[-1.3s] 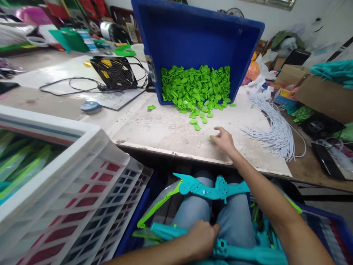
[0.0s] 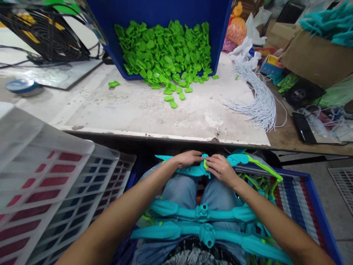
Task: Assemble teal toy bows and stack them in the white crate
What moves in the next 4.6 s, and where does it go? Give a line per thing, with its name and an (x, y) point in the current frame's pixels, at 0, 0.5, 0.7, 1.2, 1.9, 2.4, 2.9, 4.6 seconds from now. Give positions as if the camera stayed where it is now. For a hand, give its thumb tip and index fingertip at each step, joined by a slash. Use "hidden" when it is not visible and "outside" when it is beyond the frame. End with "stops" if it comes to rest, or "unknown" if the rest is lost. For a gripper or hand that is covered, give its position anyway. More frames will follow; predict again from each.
white bowstring: hidden hidden hidden hidden hidden (287, 119) (298, 145) (218, 169)
left hand: (209, 160)/(206, 161) (211, 162)/(206, 157) (211, 163)/(206, 158) (210, 164)/(205, 162) (208, 163)/(204, 159) (223, 155)/(220, 154) (269, 173)/(269, 178) (177, 145)/(169, 153)
right hand: (206, 168)/(203, 164) (205, 167)/(207, 154) (204, 167)/(205, 153) (201, 170)/(203, 158) (249, 142)/(243, 141) (276, 132)/(272, 131) (296, 176)/(285, 170) (280, 196)/(292, 185)

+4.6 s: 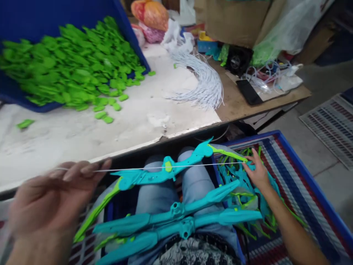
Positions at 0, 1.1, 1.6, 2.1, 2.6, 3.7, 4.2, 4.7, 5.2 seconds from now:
teal toy bow: (169, 169) (152, 183) (152, 180) (138, 194) (120, 206) (128, 217) (127, 225) (136, 224) (152, 212)
white bowstring: (160, 168) (104, 204) (111, 198) (116, 202) (115, 205) (137, 205) (134, 205) (144, 204) (159, 196)
left hand: (77, 168)/(69, 182) (23, 201)/(46, 198) (35, 187)/(51, 188) (1, 202)/(38, 189) outside/(35, 198) outside/(7, 190) outside/(0, 198) (13, 191)/(37, 186) (32, 188)/(61, 184)
right hand: (245, 163)/(251, 149) (157, 181)/(150, 174) (159, 180)/(150, 174) (125, 177)/(125, 173) (33, 199)/(48, 196) (13, 187)/(17, 189) (4, 193)/outside (15, 187)/(25, 191) (29, 186)/(37, 189)

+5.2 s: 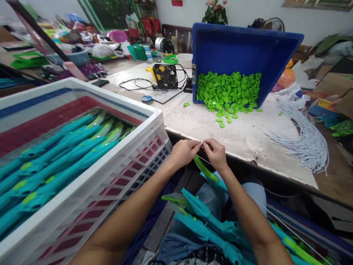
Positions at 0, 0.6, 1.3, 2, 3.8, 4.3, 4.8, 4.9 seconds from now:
teal toy bow: (254, 216) (242, 183) (242, 186) (245, 189) outside outside (23, 216) (23, 216)
teal toy bow: (230, 231) (230, 231) (230, 231) (230, 231) hidden hidden (236, 194) (234, 193)
small green plastic cap: (222, 124) (223, 125) (246, 145) (245, 190) outside (30, 221) hidden hidden
left hand: (200, 144)/(200, 149) (195, 133)/(195, 130) (240, 179)/(242, 175) (249, 185)/(245, 186) outside (14, 243)/(36, 211) (151, 205)/(158, 193) (187, 204)/(192, 193)
right hand: (204, 144)/(201, 146) (225, 125)/(225, 128) (245, 147)/(243, 143) (245, 197)/(241, 190) unknown

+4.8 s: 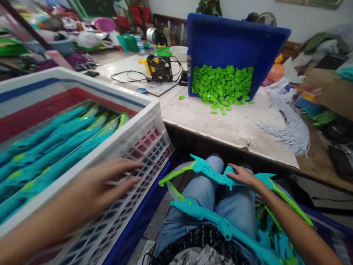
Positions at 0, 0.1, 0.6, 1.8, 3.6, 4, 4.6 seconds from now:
teal toy bow: (229, 177) (228, 177) (227, 173) (229, 171) hidden hidden (234, 168)
small green plastic cap: hidden hidden (223, 112) (232, 170) hidden hidden hidden
small green plastic cap: (250, 103) (250, 103) (250, 103) (250, 103) (250, 103) (239, 107) (246, 136)
left hand: (152, 182)/(158, 174) (185, 182)/(189, 174) (224, 187)/(227, 165) (234, 169)/(233, 168) unknown
right hand: (226, 175)/(227, 166) (226, 173)/(227, 165) (223, 114)/(221, 112) (231, 176)/(228, 171) (221, 102)/(222, 104) (242, 106)/(239, 107) (249, 134)/(248, 137)

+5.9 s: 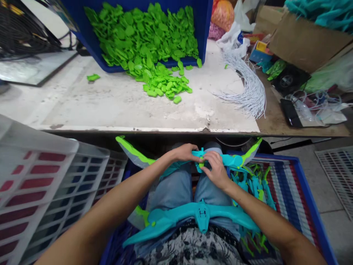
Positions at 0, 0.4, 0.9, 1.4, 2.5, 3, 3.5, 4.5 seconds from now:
teal toy bow: (201, 158) (202, 157) (198, 166) stops
teal toy bow: (202, 216) (202, 216) (202, 216) (202, 214) (200, 195) (199, 196) (200, 193) (200, 200)
small green plastic cap: hidden hidden (190, 91) (204, 109) (203, 189) (200, 197) (202, 196) (200, 193)
left hand: (203, 161)/(198, 155) (201, 164)/(199, 155) (193, 183)/(203, 172) (199, 222)/(197, 205) (199, 189)/(193, 192) (201, 193)/(192, 193) (203, 192)/(195, 191) (197, 212)/(199, 190)
right hand: (201, 165)/(201, 159) (199, 166)/(202, 154) (191, 94)/(190, 90) (205, 108)/(203, 106) (205, 192)/(201, 184) (201, 200)/(196, 196) (201, 197)/(200, 177) (180, 105)/(181, 105)

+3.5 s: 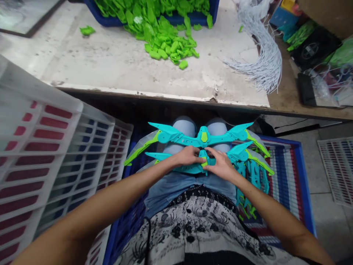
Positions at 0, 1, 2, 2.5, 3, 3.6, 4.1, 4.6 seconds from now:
teal toy bow: (203, 160) (202, 166) (204, 154) (203, 160) (203, 161) (194, 167) stops
small green plastic cap: (204, 164) (202, 161) hidden hidden hidden (194, 167) stops
small green plastic cap: (183, 65) (187, 69) (204, 163) (202, 166) hidden hidden hidden hidden
white bowstring: hidden hidden hidden hidden hidden (277, 85) (282, 87) (284, 133)
left hand: (206, 160)/(198, 160) (200, 176)/(202, 159) (208, 158)/(199, 154) (202, 166)/(201, 159) (204, 170)/(202, 160) (181, 174)/(200, 172) (186, 174)/(200, 169) (247, 191)/(248, 190)
right hand: (203, 165)/(203, 148) (185, 70)/(186, 71) (206, 166)/(202, 161) (202, 170)/(204, 151) (201, 170)/(204, 158) (272, 95)/(270, 97) (274, 102)/(279, 103) (283, 181)/(277, 182)

